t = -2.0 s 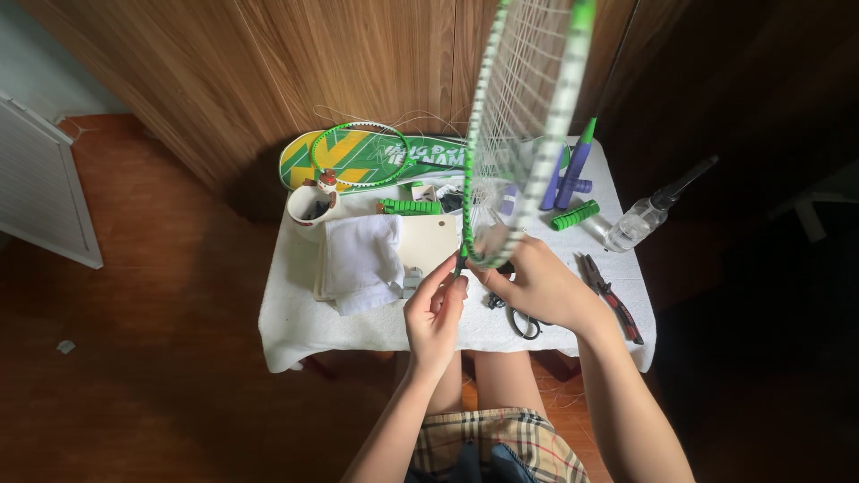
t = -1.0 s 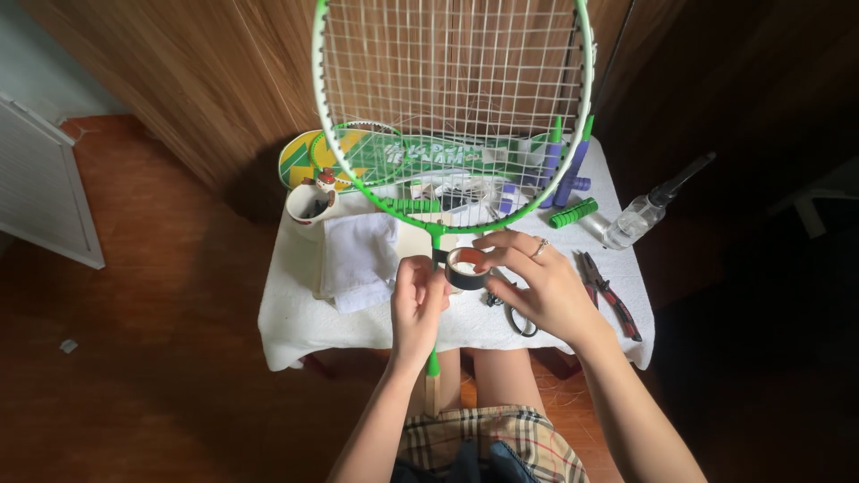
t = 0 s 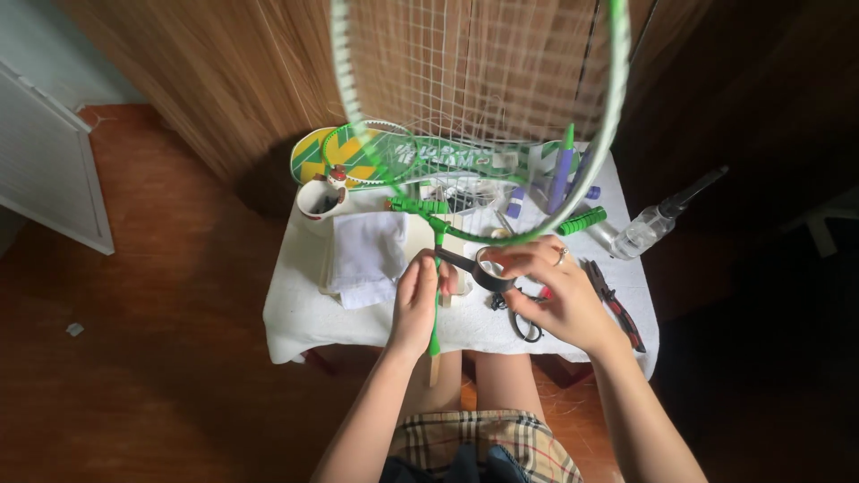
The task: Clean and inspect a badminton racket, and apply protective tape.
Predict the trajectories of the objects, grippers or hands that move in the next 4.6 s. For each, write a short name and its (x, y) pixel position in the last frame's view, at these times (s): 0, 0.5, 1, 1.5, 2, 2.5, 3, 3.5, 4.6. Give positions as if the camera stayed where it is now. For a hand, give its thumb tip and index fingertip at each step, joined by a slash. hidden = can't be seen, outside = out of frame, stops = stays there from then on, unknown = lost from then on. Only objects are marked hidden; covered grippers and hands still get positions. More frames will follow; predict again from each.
green and white badminton racket with wooden handle: (440, 225) (431, 221) (427, 218) stops
roll of black tape: (494, 271) (480, 256) (476, 242) (480, 242) (488, 245) (482, 248) stops
left hand: (427, 259)/(445, 278) (430, 243)/(437, 266) (432, 259)/(439, 258) (425, 257)/(442, 269) (436, 260)/(442, 260) (418, 254)/(438, 270) (416, 239)/(428, 275) (431, 261)/(439, 274) (440, 270)/(438, 265)
right hand: (504, 296)/(507, 276) (486, 284)/(478, 252) (483, 266)/(475, 233) (483, 264)/(475, 230) (486, 271)/(491, 245) (482, 273)/(478, 240) (480, 274)/(477, 244) (478, 273)/(475, 240) (479, 279)/(482, 252)

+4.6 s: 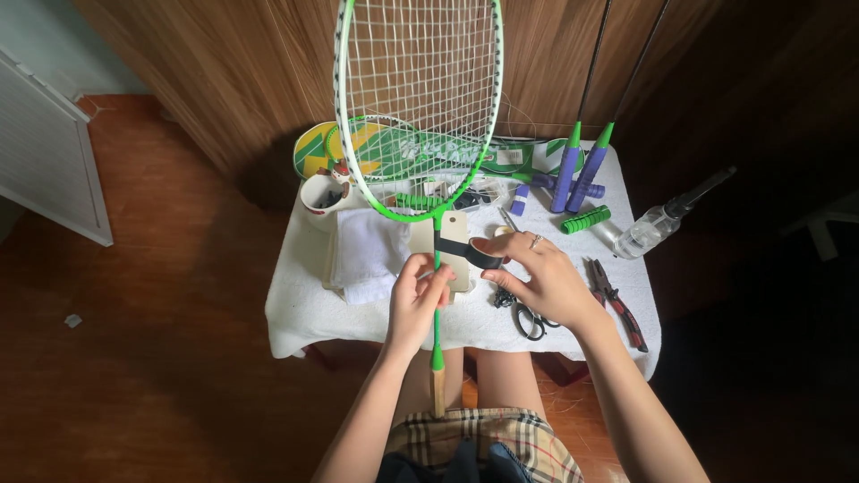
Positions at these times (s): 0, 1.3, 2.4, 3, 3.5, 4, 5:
left hand: (447, 270)/(445, 264) (437, 255)/(446, 254) (439, 262)/(439, 269) (432, 265)/(444, 274) (421, 255)/(441, 275) (426, 257)/(437, 287) (426, 245)/(433, 284)

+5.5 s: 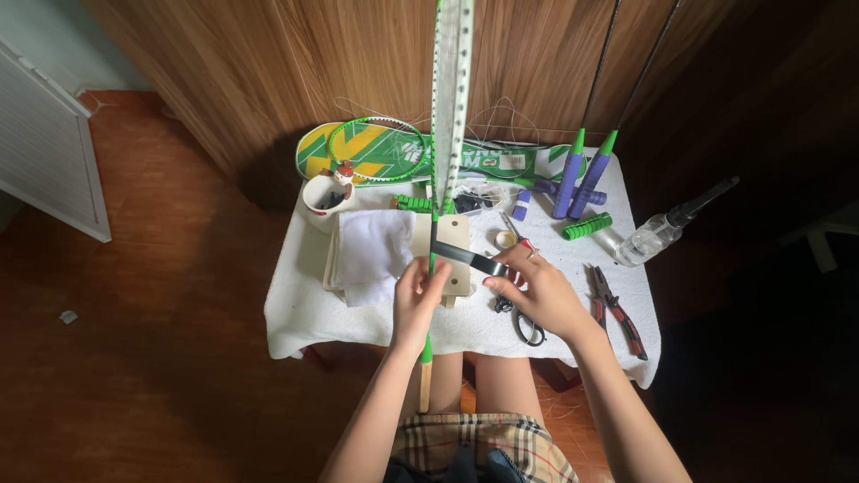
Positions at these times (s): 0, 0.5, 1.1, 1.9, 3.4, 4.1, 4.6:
green and white badminton racket with wooden handle: (435, 213) (429, 204) (442, 211) (438, 208) (444, 209) (423, 191) (434, 205)
roll of black tape: (495, 267) (490, 270) (501, 276) (493, 276) (492, 278) (485, 263) (478, 273)
left hand: (441, 264)/(443, 271) (430, 266)/(442, 282) (438, 273)/(444, 270) (424, 248)/(430, 286) (428, 254)/(439, 281) (431, 261)/(444, 273) (427, 256)/(431, 292)
right hand: (486, 285)/(497, 263) (489, 296)/(487, 263) (493, 295)/(508, 276) (488, 296)/(499, 274) (486, 296)/(493, 271) (486, 288)/(491, 263) (480, 293)/(482, 273)

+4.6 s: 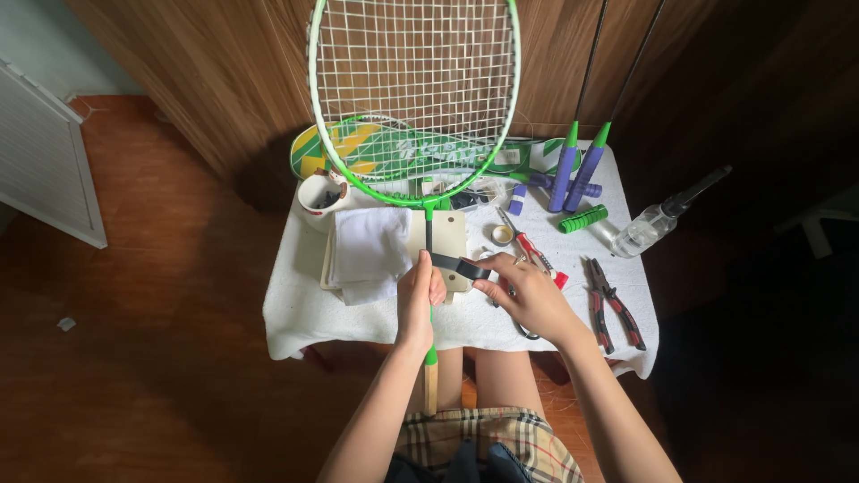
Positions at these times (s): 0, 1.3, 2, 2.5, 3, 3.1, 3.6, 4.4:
green and white badminton racket with wooden handle: (428, 203) (441, 205) (450, 198) (447, 204) (451, 198) (455, 197) (459, 186) (458, 183)
roll of black tape: (474, 270) (496, 274) (504, 271) (495, 271) (501, 273) (503, 270) (501, 262) (489, 258)
left hand: (423, 254)/(428, 290) (428, 265)/(440, 289) (448, 272)/(448, 273) (434, 263)/(444, 282) (449, 269)/(448, 282) (457, 276)/(455, 283) (452, 263)/(458, 273) (443, 259)/(456, 271)
right hand: (477, 289)/(478, 270) (487, 286)/(500, 272) (495, 282)/(505, 271) (487, 280)/(496, 267) (492, 282)/(499, 274) (497, 280)/(503, 271) (497, 276)/(509, 263) (483, 271)/(496, 262)

